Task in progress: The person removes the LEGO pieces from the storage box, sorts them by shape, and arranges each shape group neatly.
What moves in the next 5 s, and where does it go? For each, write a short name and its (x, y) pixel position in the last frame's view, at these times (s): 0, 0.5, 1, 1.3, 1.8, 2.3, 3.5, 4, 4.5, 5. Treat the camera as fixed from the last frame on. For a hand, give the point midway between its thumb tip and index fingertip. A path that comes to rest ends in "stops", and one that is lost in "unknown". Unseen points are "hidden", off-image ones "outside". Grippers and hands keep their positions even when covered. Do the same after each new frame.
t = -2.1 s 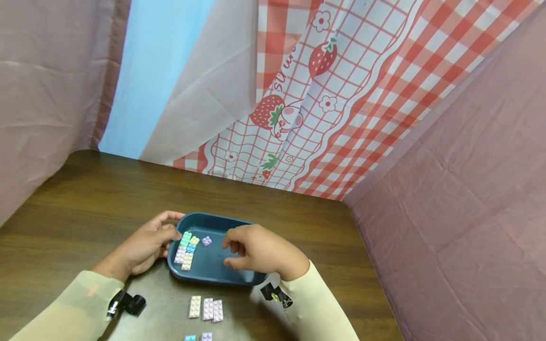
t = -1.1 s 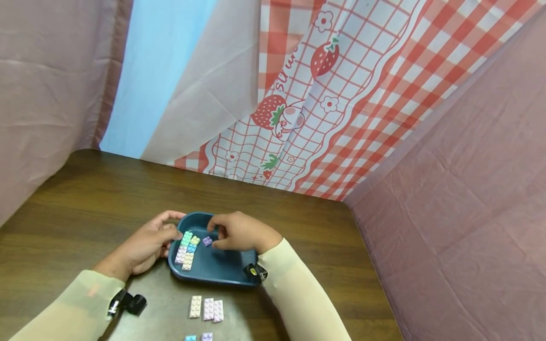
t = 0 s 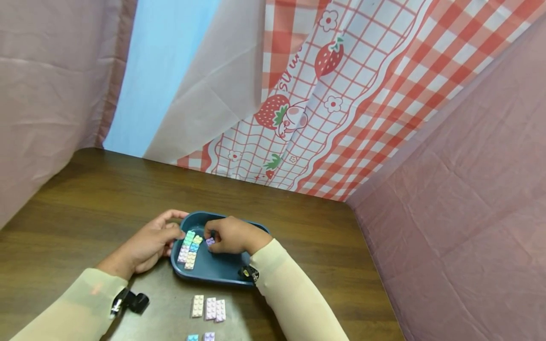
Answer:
small purple square LEGO brick: (210, 241) (210, 242) (213, 238) (215, 239) (222, 242) (229, 266) (239, 336) outside outside outside
right hand: (214, 243) (215, 243) (219, 239) (221, 240) (228, 244) (236, 267) (249, 336) outside outside outside

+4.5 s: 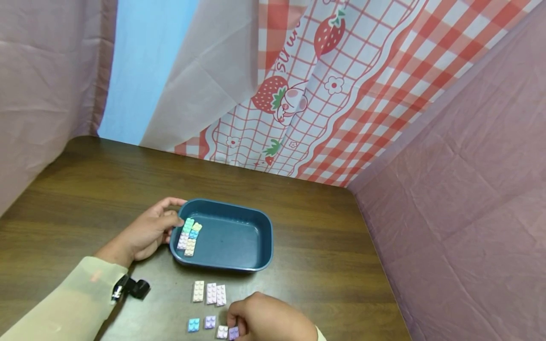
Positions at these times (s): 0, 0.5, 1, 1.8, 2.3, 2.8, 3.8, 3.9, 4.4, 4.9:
right hand: (241, 336) (240, 336) (239, 336) (237, 325) (243, 295) (237, 262) (216, 227) (215, 226) (208, 226) (203, 230)

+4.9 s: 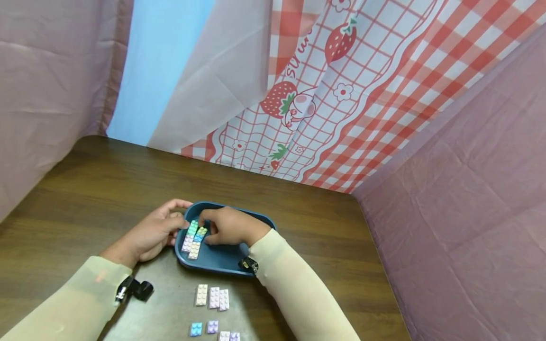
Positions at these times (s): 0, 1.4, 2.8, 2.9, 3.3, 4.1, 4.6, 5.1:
small yellow-green square LEGO brick: (202, 231) (213, 232) (237, 284) (238, 292) (245, 310) (249, 335) (243, 335) (241, 335)
right hand: (208, 233) (219, 233) (244, 286) (245, 292) (252, 311) (257, 338) (248, 338) (246, 338)

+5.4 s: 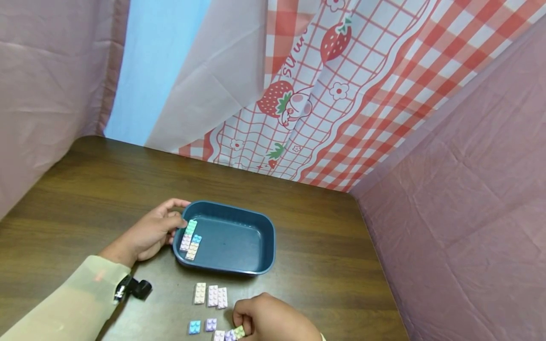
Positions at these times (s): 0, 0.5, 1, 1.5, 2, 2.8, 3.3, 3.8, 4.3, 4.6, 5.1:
right hand: (243, 336) (243, 335) (243, 328) (253, 285) (242, 252) (208, 229) (201, 227) stops

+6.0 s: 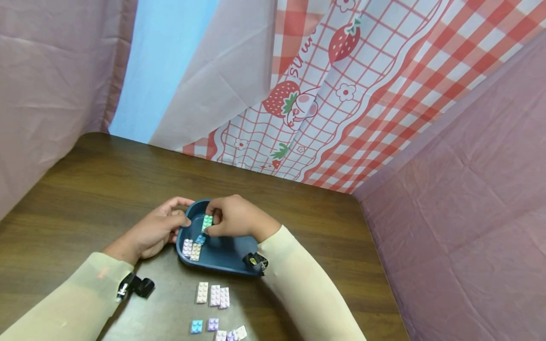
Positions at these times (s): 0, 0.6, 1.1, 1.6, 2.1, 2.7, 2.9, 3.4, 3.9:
mint green rectangular LEGO brick: (207, 224) (217, 234) (225, 256) (233, 283) (237, 294) (236, 295) stops
right hand: (213, 224) (224, 235) (232, 259) (239, 283) (243, 295) (242, 295) (242, 295) stops

